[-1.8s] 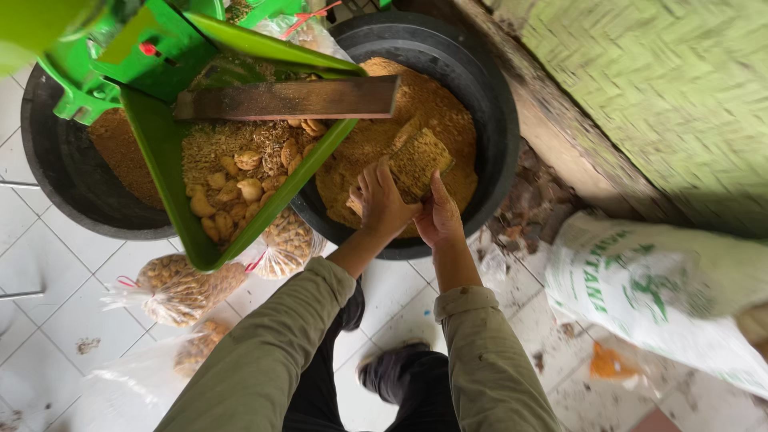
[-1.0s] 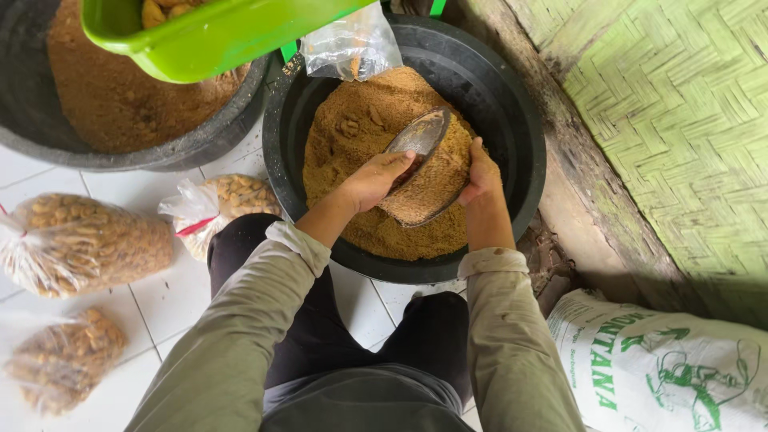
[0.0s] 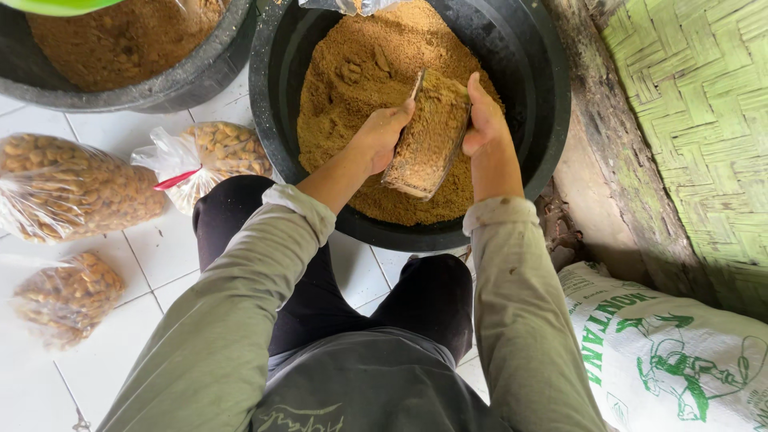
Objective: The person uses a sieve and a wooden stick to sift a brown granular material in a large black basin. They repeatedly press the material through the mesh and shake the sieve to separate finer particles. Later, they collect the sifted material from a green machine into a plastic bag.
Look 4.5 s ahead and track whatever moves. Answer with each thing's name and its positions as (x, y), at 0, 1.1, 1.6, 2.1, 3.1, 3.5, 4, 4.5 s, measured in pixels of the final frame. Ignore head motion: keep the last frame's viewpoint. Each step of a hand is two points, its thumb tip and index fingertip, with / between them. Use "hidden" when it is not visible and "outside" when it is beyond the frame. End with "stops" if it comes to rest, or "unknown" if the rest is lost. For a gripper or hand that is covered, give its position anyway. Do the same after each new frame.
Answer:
round metal sieve ring: (428, 134) (400, 150) (402, 143) (398, 139) (393, 123) (394, 120) (394, 120) (382, 124)
left hand: (411, 99)/(425, 115) (387, 87)/(386, 101) (376, 88)/(381, 104) (376, 82)/(382, 92) (353, 61)/(362, 73) (354, 58)/(361, 72) (354, 61)/(364, 72) (354, 67)/(362, 82)
right hand: (474, 72)/(443, 83) (436, 126)/(415, 125) (408, 132)/(410, 124) (387, 142)/(408, 109) (438, 124)/(433, 130) (372, 138)/(376, 135) (366, 153)/(377, 131) (375, 146)/(376, 140)

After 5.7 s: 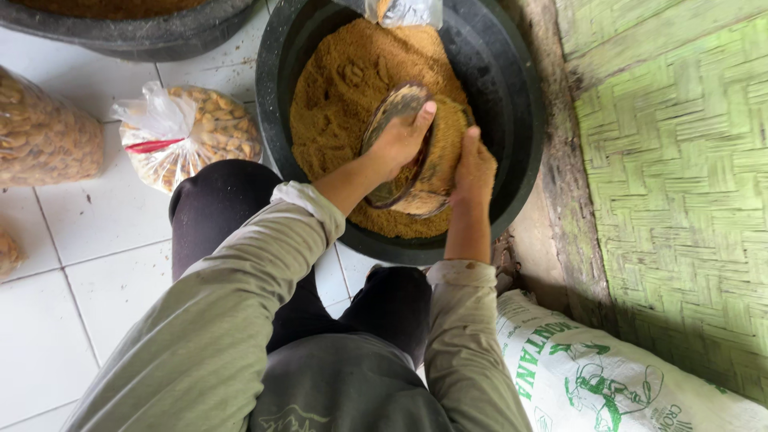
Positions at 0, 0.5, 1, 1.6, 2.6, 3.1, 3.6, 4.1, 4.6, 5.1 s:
round metal sieve ring: (418, 149) (453, 147) (434, 137) (397, 131) (406, 139) (401, 135) (403, 150) (392, 127) (400, 138) (401, 136)
flat wooden stick: hidden hidden hidden outside hidden hidden outside (459, 217) (453, 206) (446, 172)
left hand: (433, 104)/(422, 112) (433, 118)/(388, 117) (414, 127)/(363, 104) (413, 166)/(419, 89) (396, 182)/(385, 102) (412, 176)/(375, 115) (401, 123)/(392, 141) (374, 85)/(379, 97) (389, 96)/(384, 108) (397, 107)/(398, 113)
right hand: (475, 126)/(457, 132) (497, 166)/(482, 174) (473, 164)/(458, 162) (425, 110)/(446, 97) unknown

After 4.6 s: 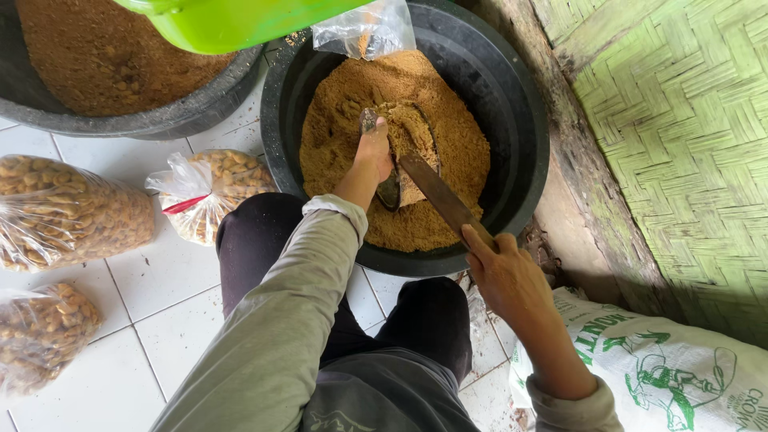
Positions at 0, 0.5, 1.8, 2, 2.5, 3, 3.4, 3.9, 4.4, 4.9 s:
round metal sieve ring: (402, 154) (402, 151) (403, 154) (401, 144) (400, 143) (406, 149) (398, 142) (401, 147) (399, 137) (399, 154)
flat wooden stick: (446, 204) (435, 174) (453, 201) (449, 198) (439, 202) (455, 188) (443, 204) (456, 164) (433, 172) (440, 180)
left hand: (383, 118)/(382, 129) (392, 125)/(396, 131) (403, 131)/(402, 137) (404, 134)/(393, 129) (398, 135)/(389, 132) (405, 135)/(397, 132) (395, 122)/(392, 121) (397, 122)/(390, 121) (392, 118)/(402, 120) (397, 134)/(400, 136)
right hand: (465, 250)/(463, 217) (451, 231)/(452, 200) (471, 249)/(474, 218) (459, 255)/(465, 225) (443, 245)/(450, 216) (449, 240)/(460, 214) (439, 261)/(451, 235) (440, 225)/(447, 215) (430, 232)/(437, 236) (450, 231)/(462, 209)

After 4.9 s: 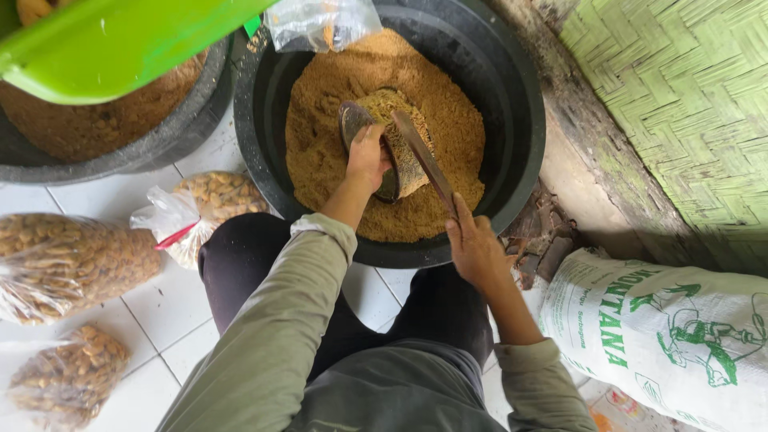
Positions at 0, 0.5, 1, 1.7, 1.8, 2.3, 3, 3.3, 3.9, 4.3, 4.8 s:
round metal sieve ring: (386, 144) (402, 149) (402, 149) (388, 122) (388, 119) (393, 133) (393, 139) (392, 143) (389, 137) (393, 137) (401, 134)
flat wooden stick: (428, 168) (458, 160) (454, 143) (439, 160) (432, 169) (427, 154) (431, 208) (443, 183) (438, 187) (444, 172) (462, 160)
left hand: (380, 124)/(384, 124) (412, 143)/(411, 139) (416, 151)/(406, 133) (390, 135)/(383, 116) (385, 128)/(386, 116) (392, 130)/(400, 130) (379, 116)/(379, 118) (387, 119)/(390, 121) (379, 116)/(378, 117) (383, 114)/(377, 119) (393, 122)/(389, 120)
right hand: (448, 219)/(458, 192) (485, 202)/(487, 169) (481, 183)/(484, 152) (494, 217)/(486, 187) (474, 229)/(464, 193) (443, 217)/(442, 182) (449, 268)/(449, 229) (454, 236)/(458, 199) (463, 251)/(461, 213) (464, 235)/(462, 199) (487, 211)/(480, 172)

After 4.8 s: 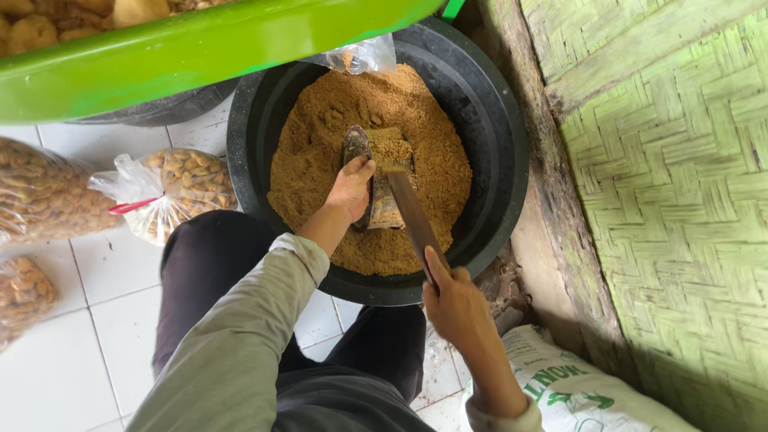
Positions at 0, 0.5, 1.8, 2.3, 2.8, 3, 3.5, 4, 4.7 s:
round metal sieve ring: (380, 176) (377, 180) (371, 182) (362, 185) (374, 195) (374, 193) (379, 205) (370, 188) (367, 185)
flat wooden stick: (418, 226) (388, 221) (376, 234) (378, 220) (367, 209) (368, 204) (364, 217) (378, 212) (383, 241)
left hand: (375, 164)/(374, 159) (382, 165)/(387, 160) (376, 163)/(379, 152) (367, 184)/(363, 144) (377, 190)/(374, 184) (373, 179)/(370, 164) (373, 166)/(375, 160) (372, 151)/(377, 150) (367, 154)/(372, 154)
right hand: (426, 281)/(431, 241) (386, 281)/(398, 245) (366, 302)/(386, 265) (373, 278)/(389, 243) (370, 268)/(378, 229) (372, 266)/(382, 228) (370, 274)/(382, 233) (377, 277)/(391, 242) (384, 291)/(398, 254)

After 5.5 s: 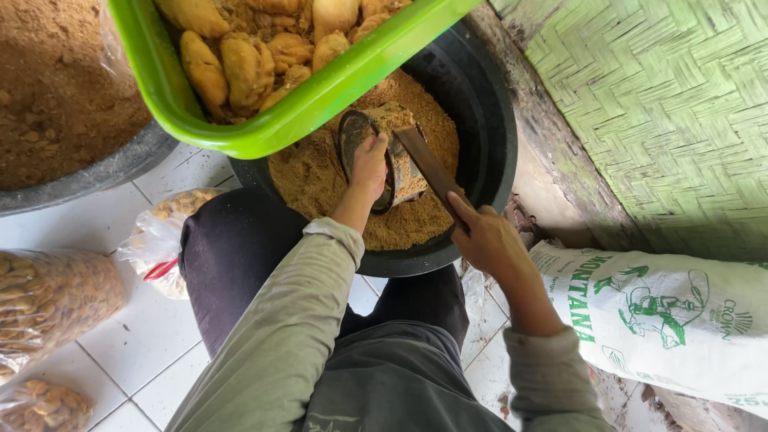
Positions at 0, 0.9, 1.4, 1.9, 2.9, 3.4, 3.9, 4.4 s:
round metal sieve ring: (383, 157) (385, 140) (381, 143) (386, 148) (386, 156) (390, 160) (392, 157) (375, 135)
flat wooden stick: (434, 174) (456, 180) (437, 211) (445, 176) (430, 181) (439, 177) (445, 182) (471, 177)
left hand: (384, 137)/(385, 140) (412, 145)/(406, 147) (400, 171)/(382, 140) (403, 178)/(387, 145) (401, 163)/(394, 134) (407, 178)/(401, 143) (411, 170)/(398, 137) (397, 194)/(403, 163)
right hand: (459, 236)/(453, 199) (477, 237)/(478, 198) (459, 263)/(457, 225) (468, 237)/(461, 200) (459, 230)/(454, 194) (462, 225)/(454, 184) (457, 237)/(461, 200) (475, 238)/(483, 212)

